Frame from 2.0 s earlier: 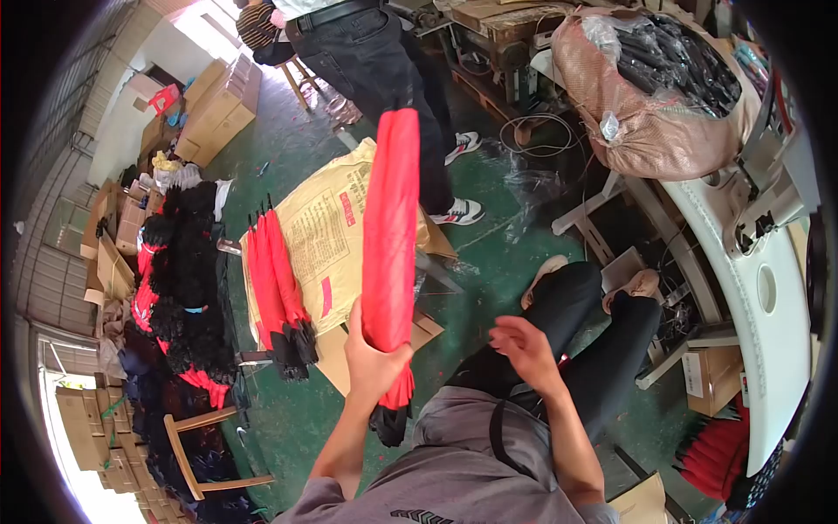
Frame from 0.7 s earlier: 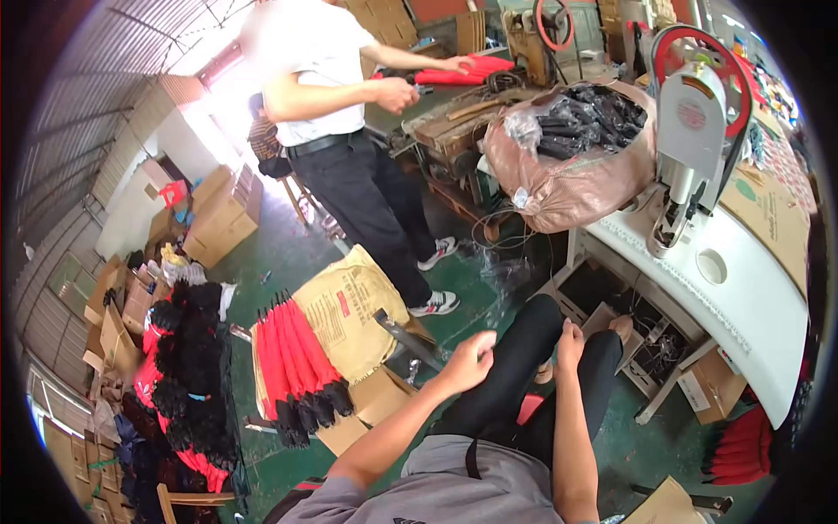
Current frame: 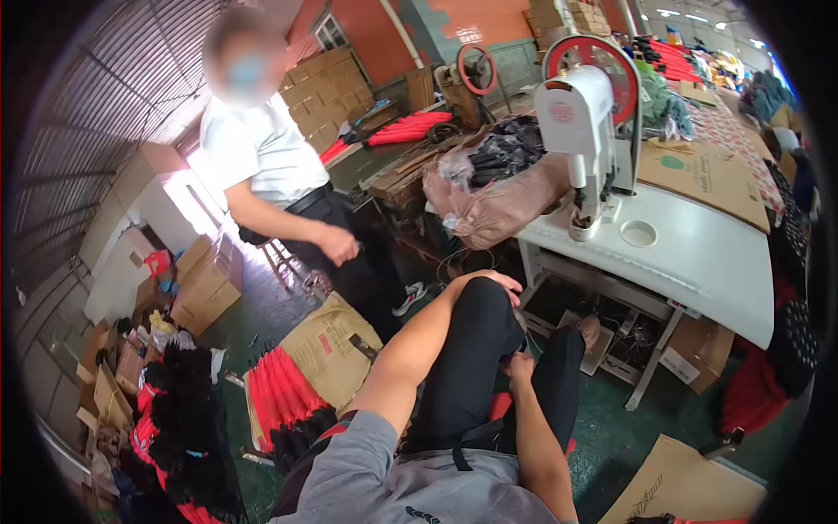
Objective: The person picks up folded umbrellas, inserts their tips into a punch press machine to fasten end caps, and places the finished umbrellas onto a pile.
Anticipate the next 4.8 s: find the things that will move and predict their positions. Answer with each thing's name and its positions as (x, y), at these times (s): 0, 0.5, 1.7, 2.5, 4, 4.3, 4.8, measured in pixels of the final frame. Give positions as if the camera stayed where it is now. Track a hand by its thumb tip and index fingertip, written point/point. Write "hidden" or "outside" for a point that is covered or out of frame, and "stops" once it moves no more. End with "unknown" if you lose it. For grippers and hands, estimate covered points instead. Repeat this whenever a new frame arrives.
left hand: (513, 283)/(523, 289) (515, 291)/(527, 294) (519, 286)/(532, 287) (523, 284)/(534, 285) (498, 285)/(509, 285) (487, 289)/(492, 281) (494, 355)/(477, 323)
right hand: (514, 350)/(508, 353) (523, 351)/(516, 352) (546, 335)/(530, 335) (541, 334)/(533, 332) (527, 339)/(520, 341) (525, 348)/(519, 352) (520, 338)/(523, 333)

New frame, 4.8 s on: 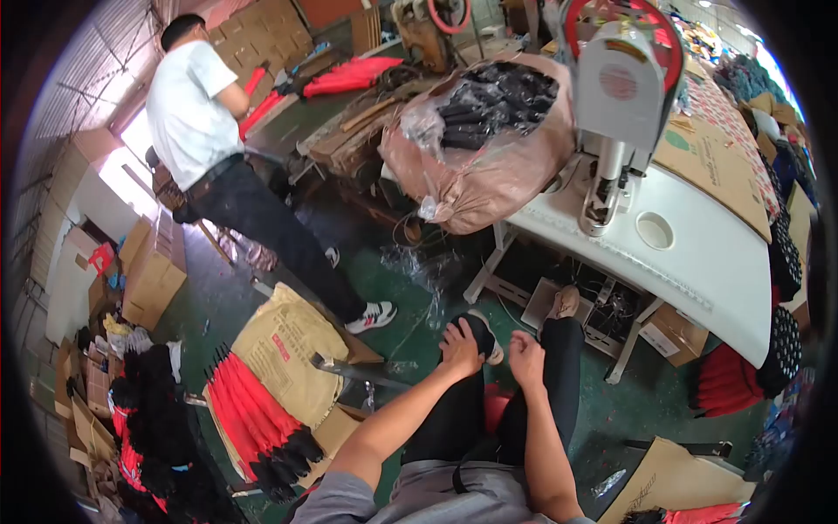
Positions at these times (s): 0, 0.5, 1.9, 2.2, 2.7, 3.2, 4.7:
pair of folded red umbrellas: hidden hidden (700, 496) (700, 496) (689, 520) (683, 521) (644, 334)
left hand: (480, 357)/(458, 320) (479, 339)/(463, 308) (508, 396)/(510, 394) (513, 397)/(519, 395) (512, 390)/(517, 387) (509, 391)/(516, 392) (599, 442)/(609, 384)
right hand: (514, 343)/(515, 335) (530, 349)/(538, 328) (545, 394)/(552, 379) (634, 442)/(641, 434) (677, 510)/(696, 523) (665, 513)/outside (545, 449)/(631, 434)

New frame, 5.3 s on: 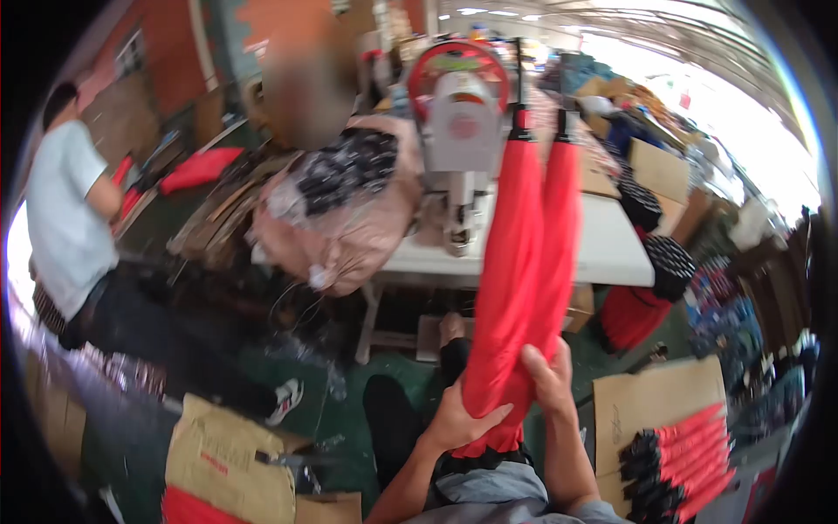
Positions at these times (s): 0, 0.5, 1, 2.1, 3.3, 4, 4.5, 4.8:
pair of folded red umbrellas: (524, 288) (498, 292) (483, 271) (485, 268) (485, 275) (472, 239) (365, 335) (379, 352)
left hand: (510, 406)/(494, 362) (492, 387)/(470, 354) (474, 382)/(447, 342) (491, 391)/(470, 349) (482, 398)/(477, 360) (469, 407)/(445, 357) (374, 473)/(355, 424) (392, 500)/(374, 452)
right hand: (524, 351)/(518, 326) (536, 345)/(522, 311) (539, 320)/(521, 292) (501, 335)/(481, 328) (469, 372)/(458, 325) (445, 332)/(439, 302) (349, 361)/(350, 346) (371, 354)/(368, 343)

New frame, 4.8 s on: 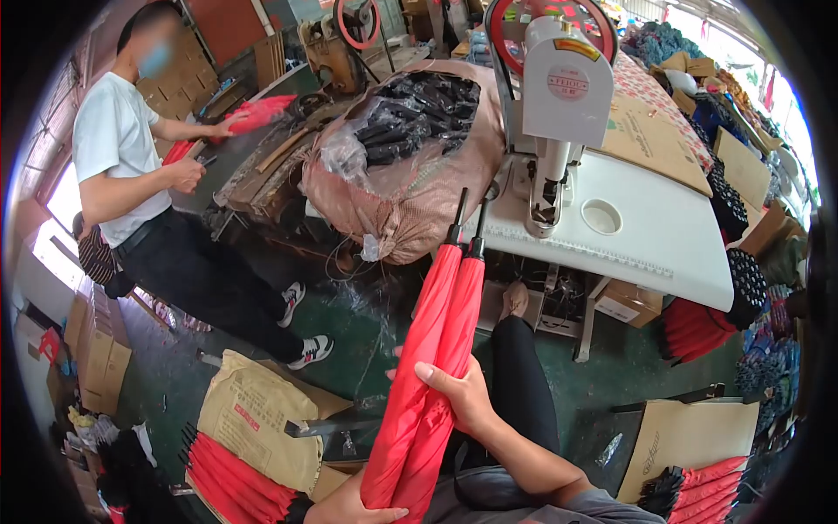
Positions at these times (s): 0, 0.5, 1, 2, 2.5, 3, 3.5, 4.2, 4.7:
pair of folded red umbrellas: (429, 367) (454, 367) (473, 358) (473, 353) (469, 356) (476, 362) (475, 362) (471, 370) (472, 378)
left hand: (410, 515)/(404, 460) (430, 497)/(428, 449) (462, 476)/(460, 427) (476, 462)/(477, 417) (473, 471)/(471, 420) (482, 473)/(480, 425) unknown
right hand: (420, 364)/(419, 344) (463, 343)/(470, 330) (494, 321)/(494, 313) (506, 301)/(502, 294) (507, 308)/(504, 299) (516, 313)/(514, 304) (516, 311)/(514, 301) (511, 343)/(517, 325) (490, 361)/(500, 343)

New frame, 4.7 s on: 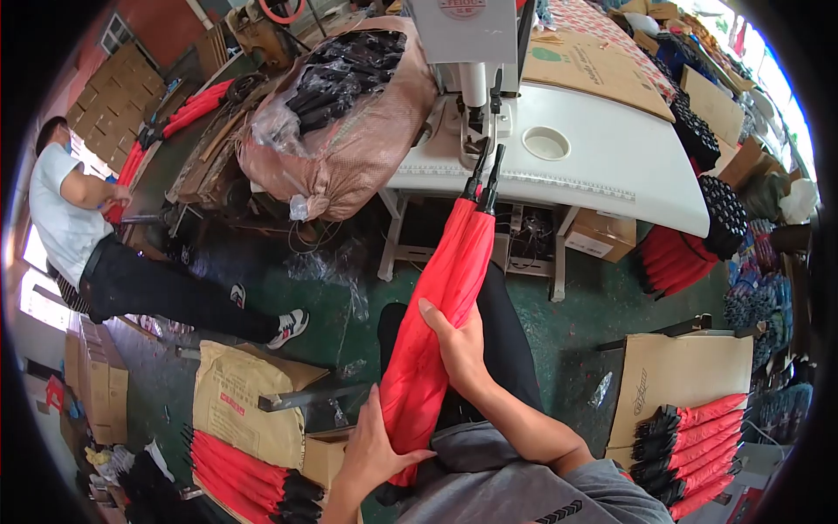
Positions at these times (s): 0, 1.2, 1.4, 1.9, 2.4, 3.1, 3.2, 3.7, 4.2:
pair of folded red umbrellas: (435, 327) (257, 457) (241, 467) stops
pair of folded red umbrellas: (697, 418) (697, 418) (697, 418) (697, 418) (697, 418) (691, 422) (692, 418) (673, 421) (687, 413)
left hand: (429, 451)/(375, 388) (292, 487)/(254, 493) (249, 494)/(223, 495) (351, 390)/(352, 381) (462, 361)/(466, 357) (448, 350)/(455, 339) stops
right hand: (427, 302)/(438, 283) (410, 371)/(405, 371) (422, 362)/(418, 362) (428, 367)/(427, 358) (584, 369)/(584, 362) (682, 403)/(681, 420) (682, 404)/(678, 419) (672, 413)/(658, 413) (675, 383)/(665, 378)

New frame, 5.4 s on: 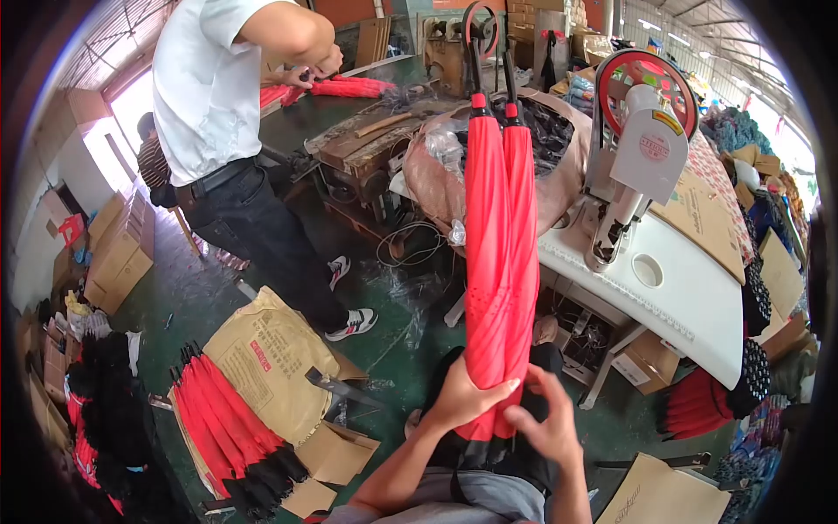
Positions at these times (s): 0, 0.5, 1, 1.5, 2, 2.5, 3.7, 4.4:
pair of folded red umbrellas: (499, 275) (539, 279) (549, 271) (548, 252) (539, 311) (564, 323) (595, 329) (603, 337)
left hand: (516, 384)/(507, 349) (515, 407)/(517, 372) (515, 413)/(522, 380) (517, 408)/(500, 356) (443, 452)/(449, 391) (462, 461)/(469, 407) (494, 442)/(503, 393) (497, 443)/(505, 400)
right hand: (507, 410)/(535, 360) (526, 342)/(516, 324) (507, 365)/(506, 328) (506, 329)/(510, 304) (515, 298)/(505, 291) (542, 313)/(536, 313) (563, 299)/(555, 297) (571, 306)/(567, 304)

